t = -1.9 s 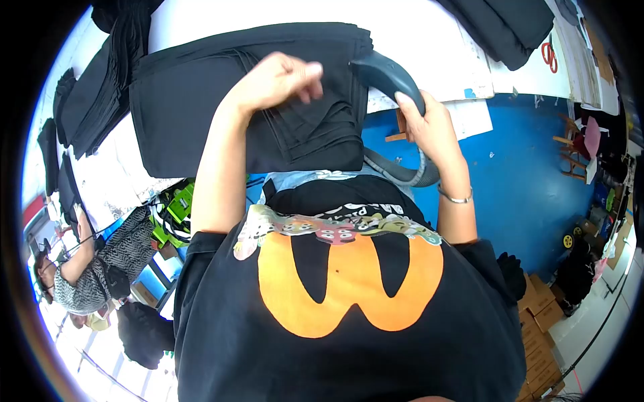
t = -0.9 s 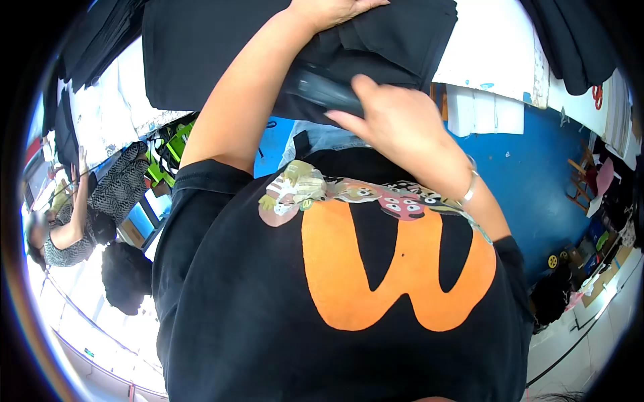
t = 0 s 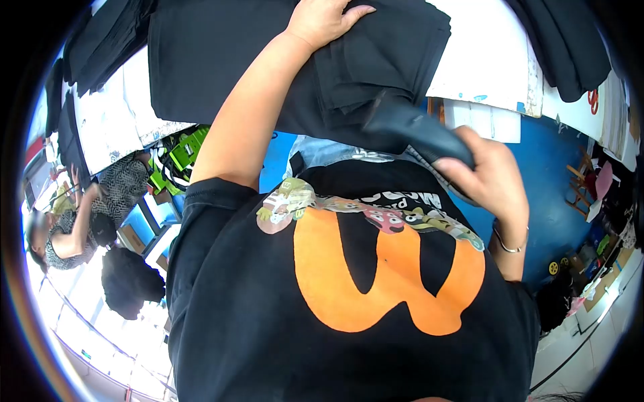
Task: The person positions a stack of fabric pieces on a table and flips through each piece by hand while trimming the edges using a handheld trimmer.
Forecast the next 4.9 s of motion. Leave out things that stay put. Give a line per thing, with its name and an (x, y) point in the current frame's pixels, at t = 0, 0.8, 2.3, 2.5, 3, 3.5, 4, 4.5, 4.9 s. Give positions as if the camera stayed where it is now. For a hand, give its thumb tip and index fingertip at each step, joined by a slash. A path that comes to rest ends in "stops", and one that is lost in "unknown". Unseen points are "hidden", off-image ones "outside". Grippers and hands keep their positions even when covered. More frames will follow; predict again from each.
dark gray handheld trimmer with hose: (423, 132) (413, 98) (466, 65) (467, 73) (457, 78) (402, 57) (406, 80) (467, 79) (459, 60)
stack of black fabric pieces: (302, 62) (246, 46) (295, 43) (298, 42) (298, 42) (293, 46) (300, 51) (299, 38) (305, 41)
left hand: (369, 8)/outside (364, 21)/(368, 3) (398, 29)/(407, 28) (391, 29)/(397, 32) (381, 25)/(391, 29) (368, 14)/(373, 19) (371, 4)/(384, 10) (393, 31)/(389, 8) (392, 31)/(402, 25)
right hand: (430, 163)/(447, 140) (422, 116)/(443, 110) (466, 85)/(470, 103) (469, 94)/(469, 105) (458, 101)/(473, 109) (412, 82)/(438, 83) (403, 97)/(429, 101) (463, 100)/(473, 115) (458, 82)/(466, 98)

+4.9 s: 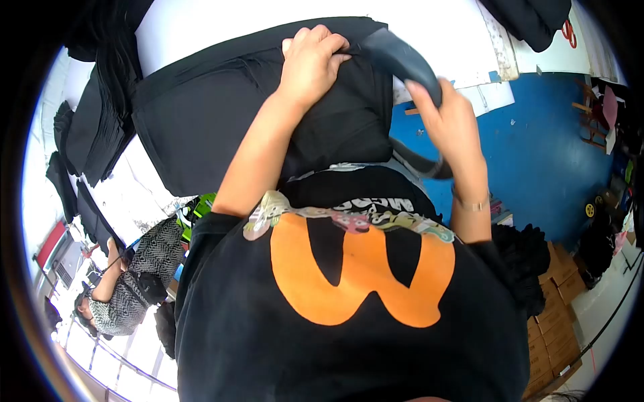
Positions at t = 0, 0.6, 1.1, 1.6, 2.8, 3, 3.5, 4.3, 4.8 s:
dark gray handheld trimmer with hose: (406, 62) (337, 118) (399, 43) (416, 59) (406, 43) (417, 70) (407, 51) (419, 80) (422, 53)
stack of black fabric pieces: (264, 100) (257, 111) (221, 102) (230, 115) (224, 116) (216, 120) (221, 117) (267, 101) (281, 91)
left hand: (336, 57)/(342, 49) (293, 59)/(307, 52) (345, 56)/(332, 34) (361, 48)/(359, 44) (358, 49)/(364, 45) (361, 76)/(351, 79) (371, 58)/(362, 44) (365, 53)/(364, 43) (374, 42)/(355, 25)
right hand: (408, 88)/(427, 95) (342, 142)/(374, 125) (404, 67)/(409, 67) (435, 78)/(436, 90) (429, 66)/(427, 77) (435, 88)/(434, 87) (426, 69)/(422, 91) (431, 97)/(427, 112) (435, 66)/(427, 93)

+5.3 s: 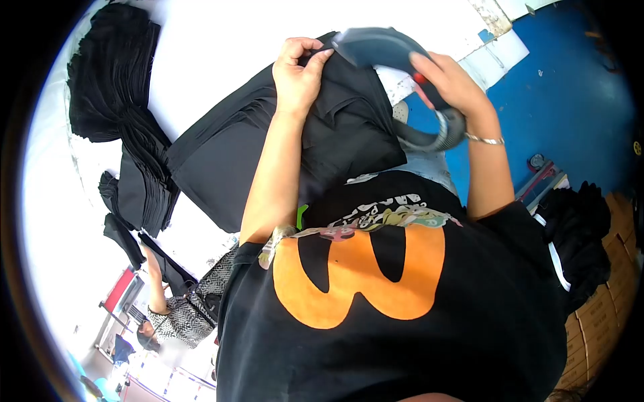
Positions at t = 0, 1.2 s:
right hand: (408, 52)/(415, 79) (408, 67)/(419, 94)

